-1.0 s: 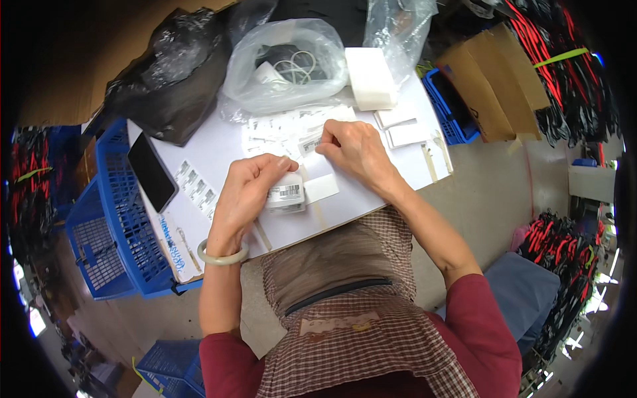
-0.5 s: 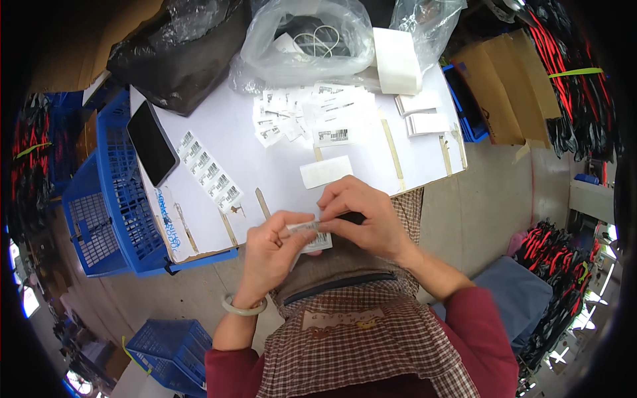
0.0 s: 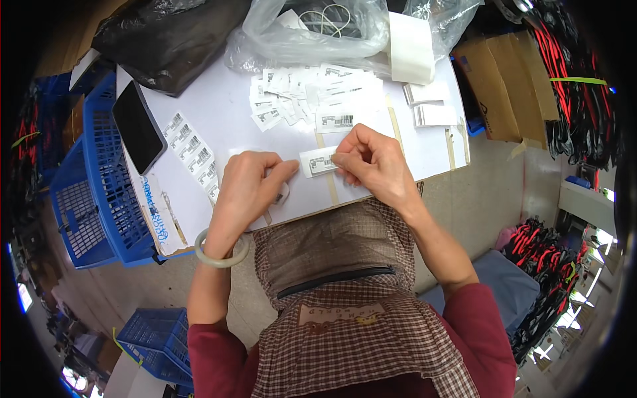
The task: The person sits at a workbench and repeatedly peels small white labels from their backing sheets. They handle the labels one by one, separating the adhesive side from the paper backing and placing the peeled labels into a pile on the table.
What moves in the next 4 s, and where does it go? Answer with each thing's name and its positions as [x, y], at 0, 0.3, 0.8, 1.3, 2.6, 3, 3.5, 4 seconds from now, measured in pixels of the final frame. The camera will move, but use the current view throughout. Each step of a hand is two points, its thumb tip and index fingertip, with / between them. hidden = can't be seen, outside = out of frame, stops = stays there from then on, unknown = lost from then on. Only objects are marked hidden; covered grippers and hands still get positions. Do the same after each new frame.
white label backing strip: [279, 192] [278, 194] [269, 131] [312, 174] [248, 151] [257, 113] [426, 22] [411, 51]
small white card: [322, 161] [324, 164] [334, 122] [336, 121] [336, 121] hidden hidden hidden
small white card: hidden hidden [329, 160] hidden [316, 163] [335, 127] [346, 122] [346, 122]
small barcode sticker: [321, 164] [321, 167] [333, 122] [336, 121] [336, 121] hidden hidden hidden
small barcode sticker: hidden hidden hidden [316, 163] [316, 166] [335, 128] [343, 121] [343, 121]
left hand: [289, 166]/[282, 178] [300, 160]/[285, 177] [314, 131]/[289, 146] [323, 164]/[329, 150] [311, 159]/[286, 173] [321, 132]/[300, 143] [330, 169]/[317, 118] [242, 204]/[228, 190]
right hand: [338, 157]/[344, 159] [335, 160]/[341, 161] [347, 120]/[359, 112] [329, 172]/[329, 156] [330, 157]/[338, 156] [347, 116]/[369, 110] [440, 45]/[443, 35] [247, 176]/[226, 161]

